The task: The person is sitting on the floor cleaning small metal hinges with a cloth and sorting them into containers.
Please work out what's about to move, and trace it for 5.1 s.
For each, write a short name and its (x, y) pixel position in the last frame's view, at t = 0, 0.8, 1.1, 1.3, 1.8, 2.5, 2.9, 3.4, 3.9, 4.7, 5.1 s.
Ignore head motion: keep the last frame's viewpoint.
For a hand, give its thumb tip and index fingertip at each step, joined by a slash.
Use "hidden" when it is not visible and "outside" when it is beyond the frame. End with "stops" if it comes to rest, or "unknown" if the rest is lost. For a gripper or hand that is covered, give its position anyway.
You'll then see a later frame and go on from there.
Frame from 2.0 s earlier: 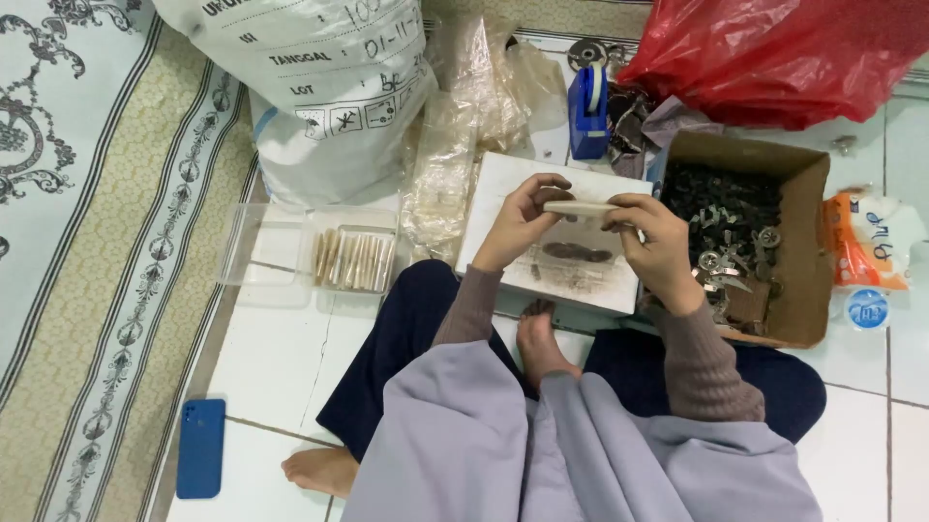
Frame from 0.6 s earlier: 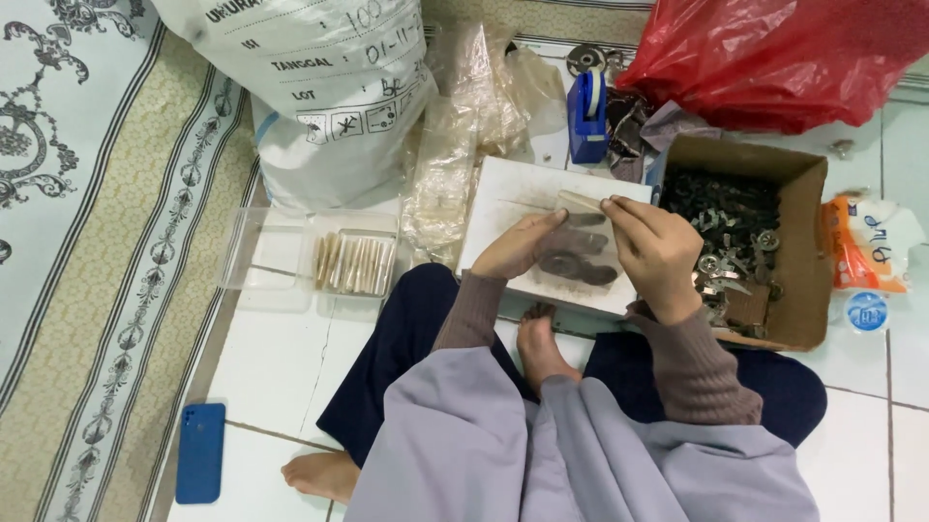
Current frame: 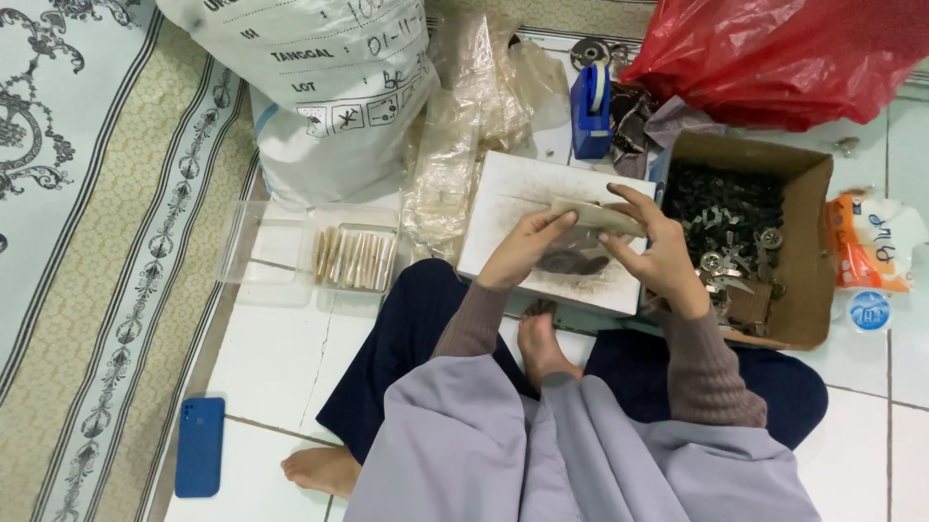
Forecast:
small clear plastic packet of metal parts: (584, 238) (571, 253) (576, 245) (577, 247) (568, 252) (568, 233) (546, 223) stops
left hand: (571, 219)/(582, 209) (551, 216)/(563, 235) (563, 232)/(577, 225) (571, 243)/(578, 227) (538, 208)/(576, 214) (558, 225)/(558, 216) (536, 215)/(533, 213) (541, 221)/(537, 221) (533, 222)/(532, 222) stops
right hand: (603, 237)/(611, 186) (615, 237)/(583, 236) (600, 244)/(603, 212) (603, 236)/(608, 222) (602, 239)/(586, 240) (578, 227)/(583, 219) (604, 159)/(611, 158) (600, 139)/(606, 141) (604, 149)/(608, 156) (617, 157)/(619, 155) (579, 220)/(600, 196)

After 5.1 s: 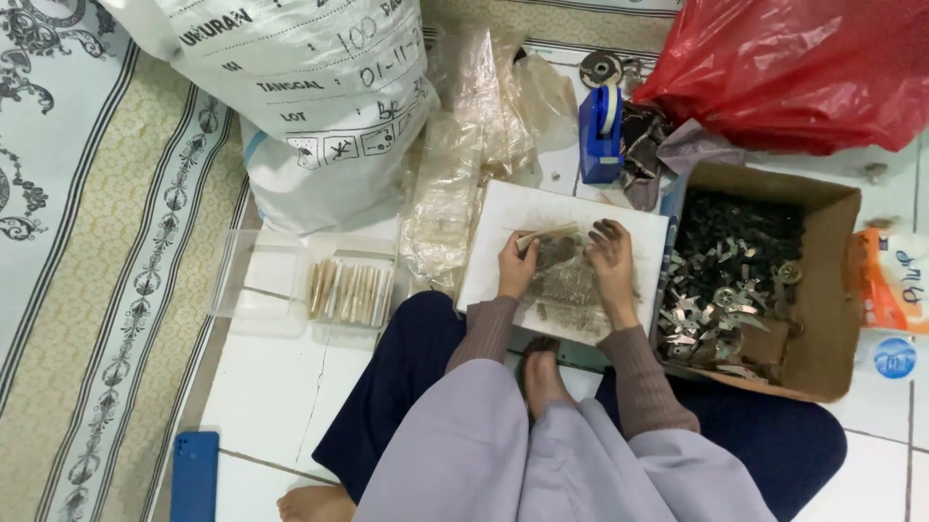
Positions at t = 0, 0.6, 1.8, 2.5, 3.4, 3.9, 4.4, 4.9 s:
small clear plastic packet of metal parts: (553, 246) (570, 295) (587, 320) (593, 317) (582, 339) (577, 336) (543, 327) (442, 324)
left hand: (536, 240)/(536, 238) (540, 278)/(552, 264) (575, 315)/(581, 305) (581, 325)/(587, 316) (561, 319)/(563, 322) (559, 319)/(565, 314) (549, 336)/(540, 319) (421, 337)/(393, 308)
right hand: (587, 245)/(609, 218) (593, 272)/(623, 233) (585, 325)/(587, 314) (600, 314)/(599, 311) (592, 331)/(606, 312) (584, 329)/(587, 305) (555, 337)/(548, 316) (459, 319)/(446, 308)

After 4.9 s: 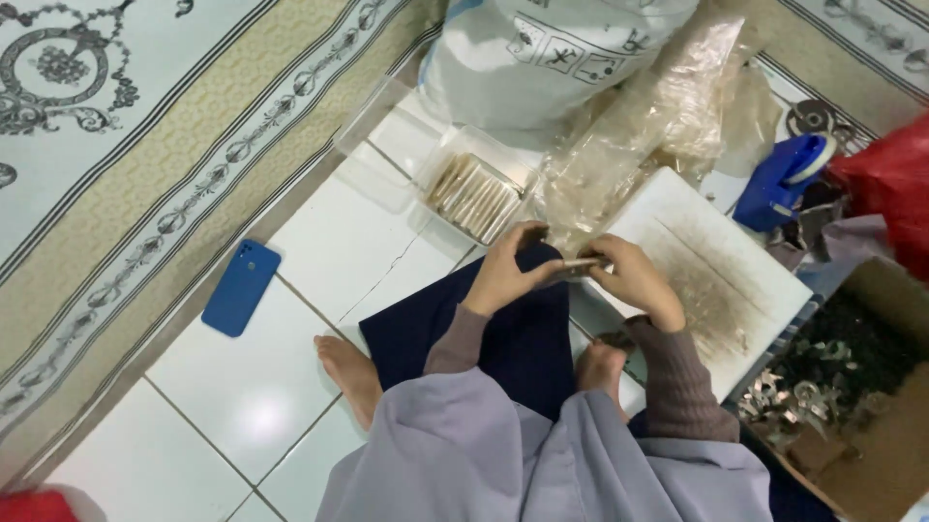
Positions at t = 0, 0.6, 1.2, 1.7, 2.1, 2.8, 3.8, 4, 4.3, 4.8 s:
small clear plastic packet of metal parts: (578, 267) (539, 167) (482, 167) (479, 172) (483, 174) (476, 171) (486, 182) stops
left hand: (565, 267)/(546, 227) (461, 194)/(450, 173) (440, 192)/(429, 180) (450, 194)/(443, 188) (452, 193)/(441, 185) (450, 197)/(440, 183) (483, 198)/(464, 168) (532, 204)/(513, 168) (636, 239)/(628, 192) (769, 329)/(784, 283)
right hand: (589, 271)/(581, 255) (543, 171)/(540, 161) (503, 177)/(500, 163) (499, 182)/(495, 175) (500, 188)/(494, 171) (498, 186)/(489, 170) (505, 200)/(503, 174) (543, 200)/(548, 167) (663, 244)/(689, 212) (807, 337)/(853, 320)

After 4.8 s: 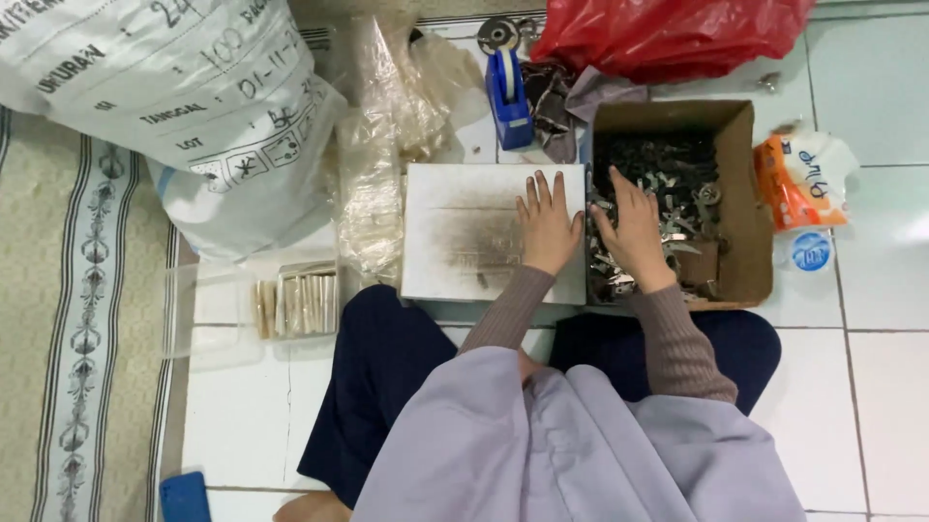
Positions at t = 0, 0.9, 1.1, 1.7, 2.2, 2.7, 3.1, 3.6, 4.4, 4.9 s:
mauve cloth with a pale underside: (602, 91) (602, 91) (628, 100) (612, 96) (611, 95) (563, 127) (550, 189) (539, 197) (542, 195) (547, 195)
left hand: (580, 214)/(558, 174) (555, 166)/(542, 138) (554, 167)/(542, 140) (549, 168)/(540, 143) (551, 171)/(540, 147) (544, 174)/(536, 131) (540, 194)/(532, 175) (535, 211)/(531, 195) (537, 193)/(532, 180) (528, 187)/(528, 182)
right hand: (592, 206)/(613, 168) (576, 135)/(587, 125) (575, 138)/(588, 127) (582, 125)/(590, 115) (572, 138)/(578, 122) (547, 178)/(543, 163) (558, 199)/(563, 170) (552, 210)/(549, 203) (554, 204)/(550, 197) (563, 189)/(557, 173)

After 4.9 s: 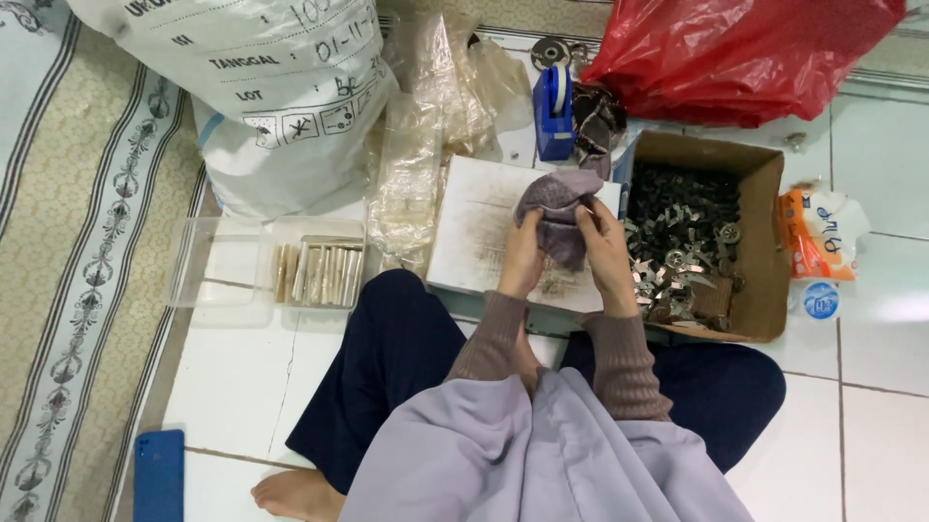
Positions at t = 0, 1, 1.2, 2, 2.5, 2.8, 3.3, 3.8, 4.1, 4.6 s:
mauve cloth with a pale underside: (559, 212) (548, 223) (551, 228) (539, 247) (533, 250) stops
left hand: (543, 201)/(539, 198) (549, 216)/(531, 214) (542, 228)/(534, 220) (525, 237)/(516, 230) (506, 242)/(505, 229) (509, 241)/(506, 230) (519, 245)/(510, 211) (503, 246)/(518, 214) (505, 220)/(505, 244) (511, 227)/(503, 236)
right hand: (577, 207)/(571, 191) (565, 218)/(568, 197) (563, 225)/(566, 206) (561, 235)/(568, 241) (568, 223)/(565, 216) (571, 223)/(566, 214) (570, 223)/(565, 213) (571, 223)/(573, 218) (565, 226)/(564, 224) (555, 228)/(559, 229)

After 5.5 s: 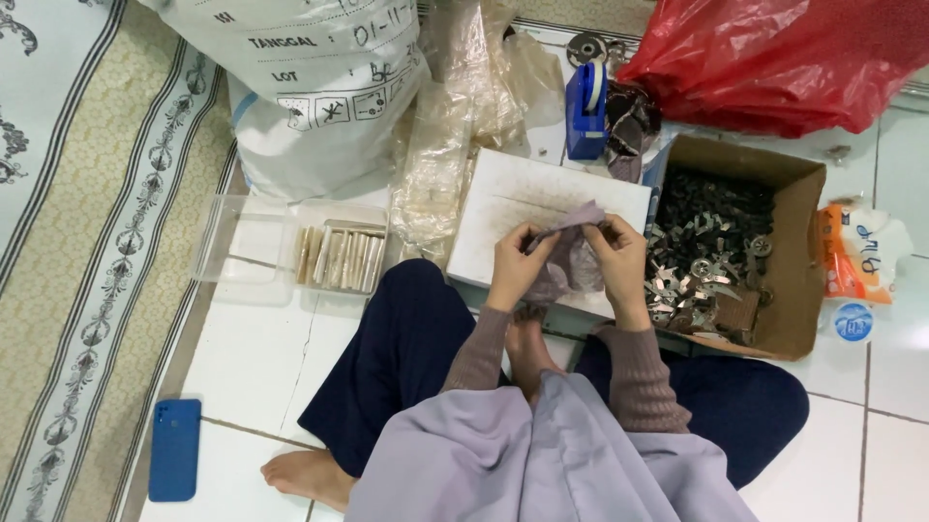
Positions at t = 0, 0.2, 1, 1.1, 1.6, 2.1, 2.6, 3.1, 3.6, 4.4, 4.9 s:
mauve cloth with a pale underside: (566, 248) (560, 253) (560, 246) (559, 244) (552, 251) (552, 252) (534, 257) (548, 255) (572, 250) (643, 130) (643, 130)
left hand: (557, 238)/(548, 241) (539, 238)/(549, 223) (551, 233)/(534, 252) (549, 229)/(534, 248) (528, 226)/(536, 217) (546, 234)/(529, 254) (535, 230)/(532, 228) (558, 247)/(537, 220) (576, 212)/(581, 193) (672, 210)/(681, 189) (640, 299)/(647, 288)
right hand: (582, 226)/(583, 224) (581, 231)/(579, 220) (586, 227)/(583, 220) (583, 226)/(582, 221) (578, 233)/(578, 225) (564, 237)/(568, 229) (554, 238)/(564, 207) (567, 233)/(561, 225) (593, 225)/(589, 198) (706, 205)/(713, 186) (665, 315)/(666, 283)

